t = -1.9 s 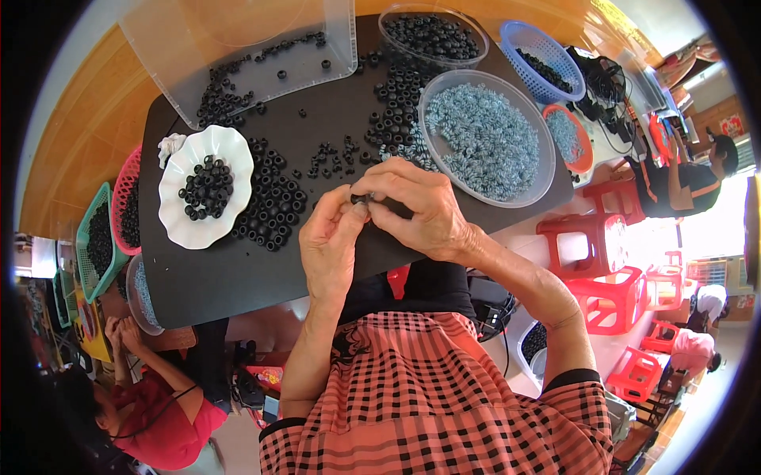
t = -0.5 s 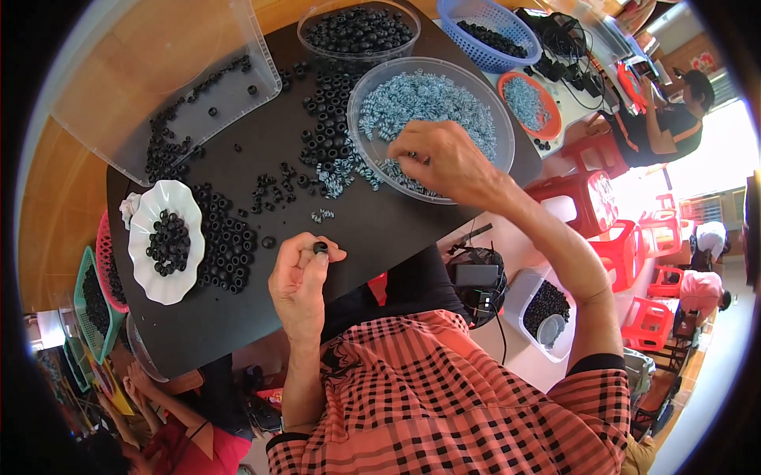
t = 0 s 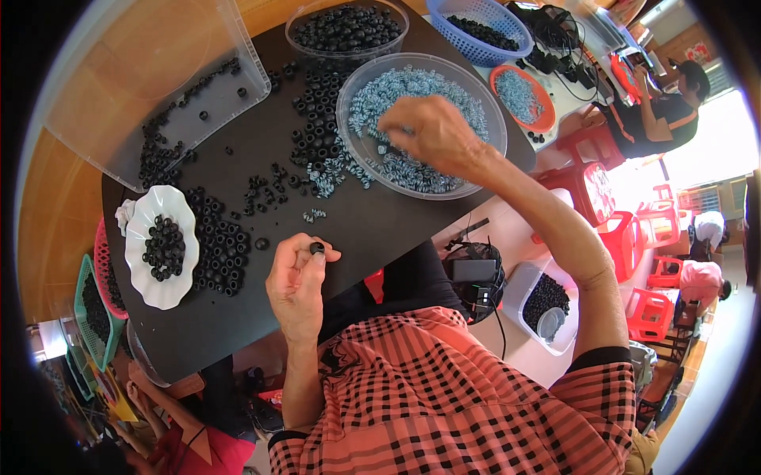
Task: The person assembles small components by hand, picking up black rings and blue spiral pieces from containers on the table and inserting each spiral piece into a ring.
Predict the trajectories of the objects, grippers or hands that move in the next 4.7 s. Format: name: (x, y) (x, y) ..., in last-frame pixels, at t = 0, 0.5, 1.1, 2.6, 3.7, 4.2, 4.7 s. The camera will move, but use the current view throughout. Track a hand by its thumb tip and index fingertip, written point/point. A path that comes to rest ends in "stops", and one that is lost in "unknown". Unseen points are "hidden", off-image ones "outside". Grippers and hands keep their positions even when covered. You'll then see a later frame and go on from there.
black ring bead: (316, 248) (317, 248) (318, 249) (313, 246) (320, 242) (325, 242) (303, 239)
left hand: (317, 256)/(316, 241) (318, 256)/(318, 241) (320, 258)/(317, 243) (315, 249)/(315, 237) (320, 247)/(321, 235) (326, 249)/(326, 236) (302, 245)/(306, 231)
right hand: (395, 126)/(389, 121) (391, 136)/(386, 135) (387, 136)/(384, 132) (357, 189)/(347, 184) (296, 187)/(288, 181) (271, 176)/(265, 173) (312, 233)/(305, 229)

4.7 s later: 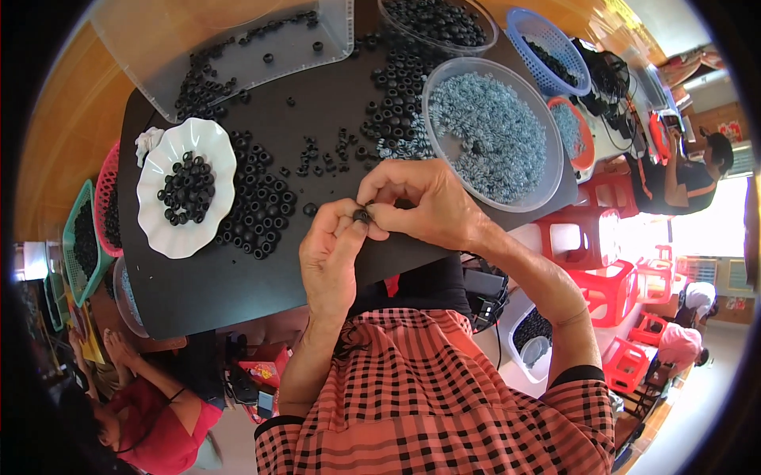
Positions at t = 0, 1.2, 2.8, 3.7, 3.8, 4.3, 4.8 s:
left hand: (357, 221)/(364, 208) (363, 222)/(365, 209) (334, 214)/(358, 202) (340, 212)/(362, 202) (337, 214)/(362, 205) (351, 217)/(374, 211) (349, 216)/(364, 205)
right hand: (376, 211)/(368, 205) (379, 218)/(369, 208) (359, 222)/(357, 194) outside (421, 12)/outside (269, 92)/(257, 84) (311, 129)/(292, 119)

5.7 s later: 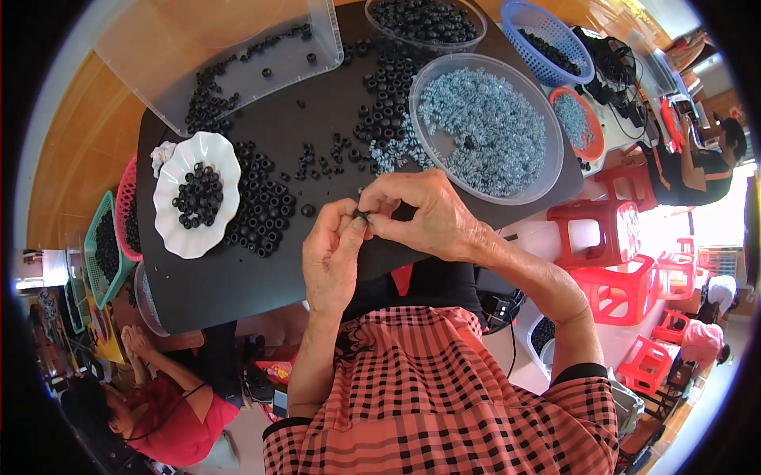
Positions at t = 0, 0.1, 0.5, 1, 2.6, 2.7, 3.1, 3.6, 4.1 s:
black ring bead: (358, 216) (360, 217) (342, 216) (350, 220) (351, 218) (348, 220) (343, 214) (335, 215) (337, 213)
left hand: (359, 218)/(361, 208) (359, 220)/(362, 212) (338, 218)/(343, 209) (350, 226)/(353, 214) (352, 226)/(355, 213) (350, 226)/(352, 212) (343, 223)/(346, 209) (336, 220)/(340, 209) (336, 218)/(339, 205)
right hand: (378, 220)/(372, 209) (377, 220)/(372, 208) (403, 200)/(399, 192) (327, 143)/(321, 137) (342, 109)/(333, 102) (341, 116)/(331, 108) (351, 173)/(341, 157) (395, 154)/(389, 146) (459, 117)/(445, 111)

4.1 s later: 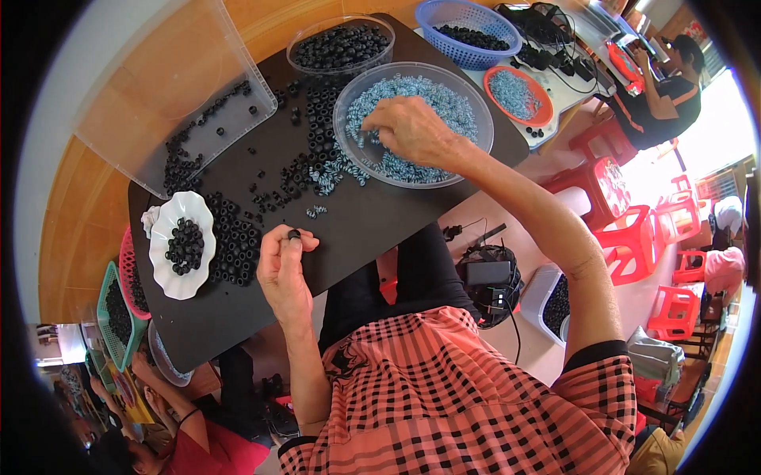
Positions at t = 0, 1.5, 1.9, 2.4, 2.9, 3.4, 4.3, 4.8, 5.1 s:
black ring bead: (294, 235) (296, 237) (302, 237) (303, 236) (306, 236) (310, 237) (295, 236) (300, 236) (302, 236)
blue spiral spring: hidden (351, 139) (306, 233) (305, 238) hidden hidden hidden hidden hidden
small black insert: hidden hidden hidden hidden hidden hidden (288, 209) (304, 233) (306, 232)
left hand: (293, 240)/(294, 228) (297, 242)/(298, 230) (300, 241)/(301, 231) (301, 243)/(303, 234) (305, 242)/(308, 232) (309, 244)/(313, 233) (293, 240)/(299, 231) (300, 242)/(304, 232) (300, 241)/(304, 231)
right hand: (383, 124)/(371, 122) (362, 146)/(359, 137) (316, 231)/(312, 223) (315, 238)/(308, 228) (316, 237)/(313, 233) (318, 234)/(309, 228) (294, 208)/(286, 204) (314, 231)/(303, 228) (315, 232)/(305, 228)

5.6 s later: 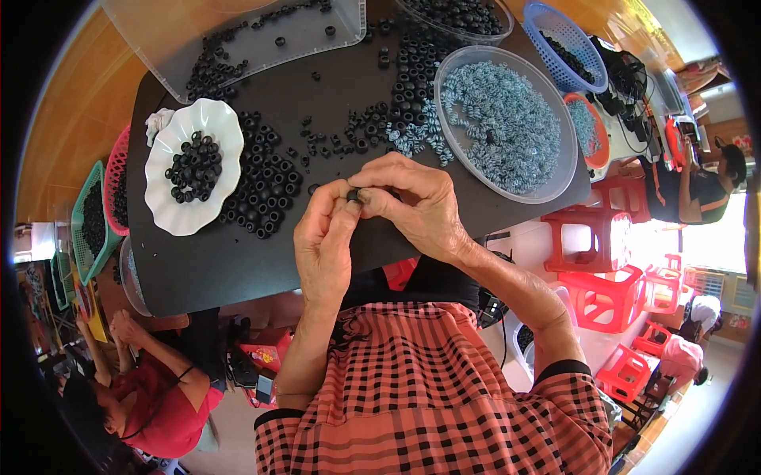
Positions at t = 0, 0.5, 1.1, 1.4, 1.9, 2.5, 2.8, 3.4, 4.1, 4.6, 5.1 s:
black ring bead: (353, 195) (356, 198) (360, 194) (385, 151) hidden hidden hidden hidden hidden hidden hidden
black ring bead: hidden hidden hidden hidden hidden hidden (293, 137) (348, 194) (370, 210) (379, 212) (380, 214)
left hand: (350, 202)/(357, 187) (348, 204)/(359, 187) (347, 202)/(361, 189) (338, 212)/(354, 203) (360, 211)/(370, 202) (383, 220)/(388, 209) (386, 226)/(391, 212) (329, 196)/(354, 187) (369, 215)/(376, 203) (376, 220)/(382, 204) (379, 221)/(386, 207)
right hand: (366, 202)/(355, 183) (364, 208)/(355, 180) (364, 206)/(359, 177) (391, 160)/(387, 131) (390, 45)/(383, 30) (287, 135)/(269, 123) (304, 144)/(286, 135) (362, 208)/(343, 186) (476, 141)/(472, 126) (483, 107)/(478, 96) (478, 109)/(474, 106)

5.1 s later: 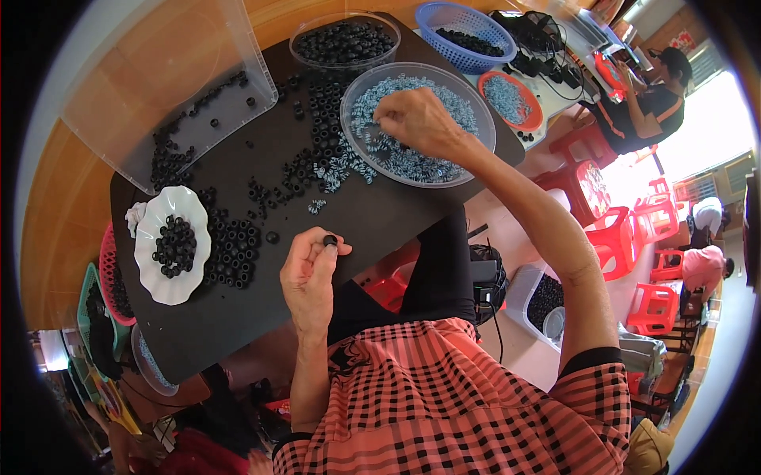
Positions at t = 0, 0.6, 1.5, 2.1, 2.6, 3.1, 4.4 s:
right hand: (388, 123)/(386, 122) (383, 129)/(374, 123) (388, 121)/(379, 116) (390, 113)/(387, 110) (383, 124)/(376, 120) (388, 143)/(380, 139) (393, 146)/(387, 146)

